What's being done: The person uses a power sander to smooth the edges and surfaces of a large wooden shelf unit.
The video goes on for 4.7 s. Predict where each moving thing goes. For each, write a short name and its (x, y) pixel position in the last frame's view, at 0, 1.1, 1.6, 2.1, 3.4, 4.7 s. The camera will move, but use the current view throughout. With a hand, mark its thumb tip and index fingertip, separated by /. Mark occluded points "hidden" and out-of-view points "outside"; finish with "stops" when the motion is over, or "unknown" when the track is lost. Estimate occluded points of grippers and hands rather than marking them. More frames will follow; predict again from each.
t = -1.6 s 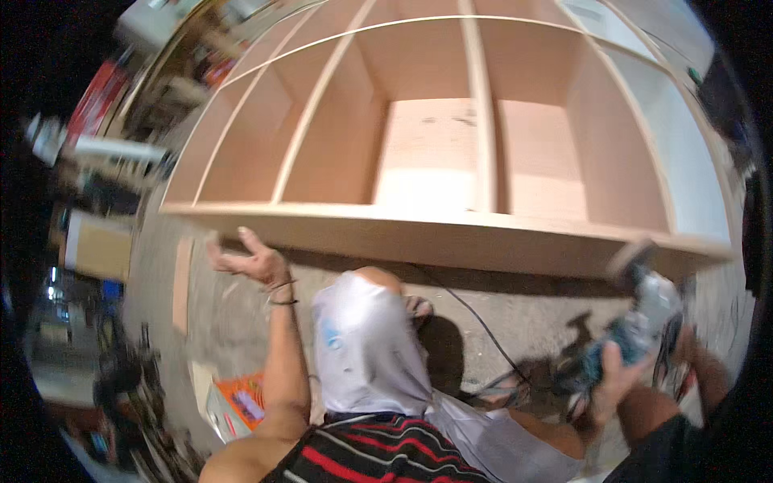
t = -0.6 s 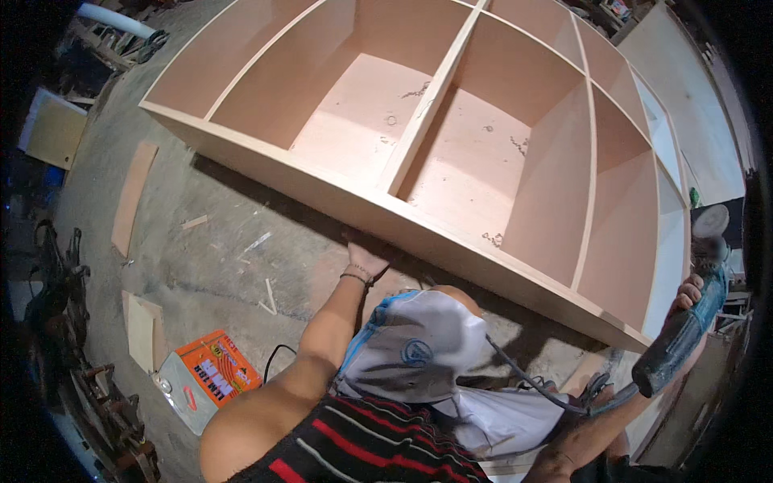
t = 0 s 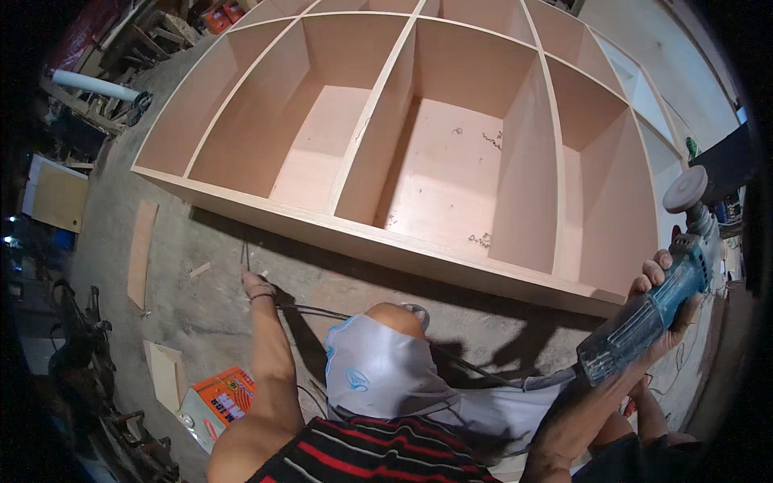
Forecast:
teal angle grinder sander: (668, 290) (579, 215) (628, 236) (641, 223) (684, 271) (673, 355)
black sander power cord: (320, 312) (235, 292) (290, 283) (646, 199) (612, 235) (562, 319)
left hand: (247, 263)/(259, 267) (100, 192)/(100, 186) unknown
right hand: (693, 304)/(673, 254) (616, 133)/(592, 133) (664, 235)/(639, 172) (645, 237)/(626, 215) (689, 275)/(680, 259) (679, 366)/(676, 342)

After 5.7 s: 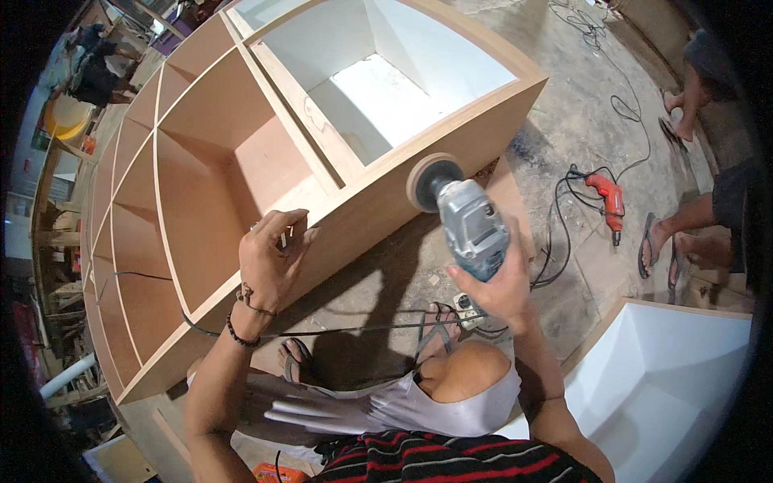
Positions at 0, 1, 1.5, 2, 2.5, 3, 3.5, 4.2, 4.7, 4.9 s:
teal angle grinder sander: (471, 232) (465, 206) (545, 163) (582, 147) (531, 194) (433, 233) (490, 192) (436, 223) (521, 166) (551, 146)
left hand: (315, 230)/(302, 215) (303, 237)/(299, 225) (305, 238)/(295, 217) (386, 175)/(407, 148) (403, 107)/(399, 113) (323, 233)/(303, 180) (316, 237)/(294, 228) (312, 242)/(296, 228) (307, 241)/(295, 225) (306, 245)/(294, 231)
right hand: (453, 266)/(489, 205) (449, 244)/(487, 179) (528, 170)/(547, 140) (574, 139)/(580, 129) (512, 215)/(542, 177) (421, 271)/(453, 201) (471, 220)/(510, 166) (426, 261)/(457, 191) (502, 191)/(536, 145) (535, 156)/(558, 127)

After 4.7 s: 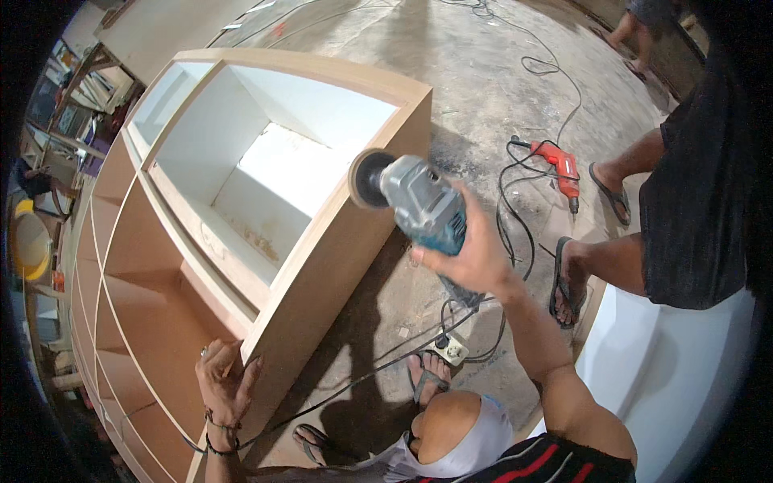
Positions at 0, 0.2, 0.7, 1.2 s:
teal angle grinder sander: (429, 215) (460, 170) (498, 152) (506, 291)
left hand: (258, 362)/(243, 350) (259, 366)/(244, 355) (256, 346)/(223, 316) (421, 101)/(428, 83)
right hand: (417, 253)/(439, 181) (444, 193)/(462, 142) (487, 153)/(492, 139) (495, 301)/(511, 275)

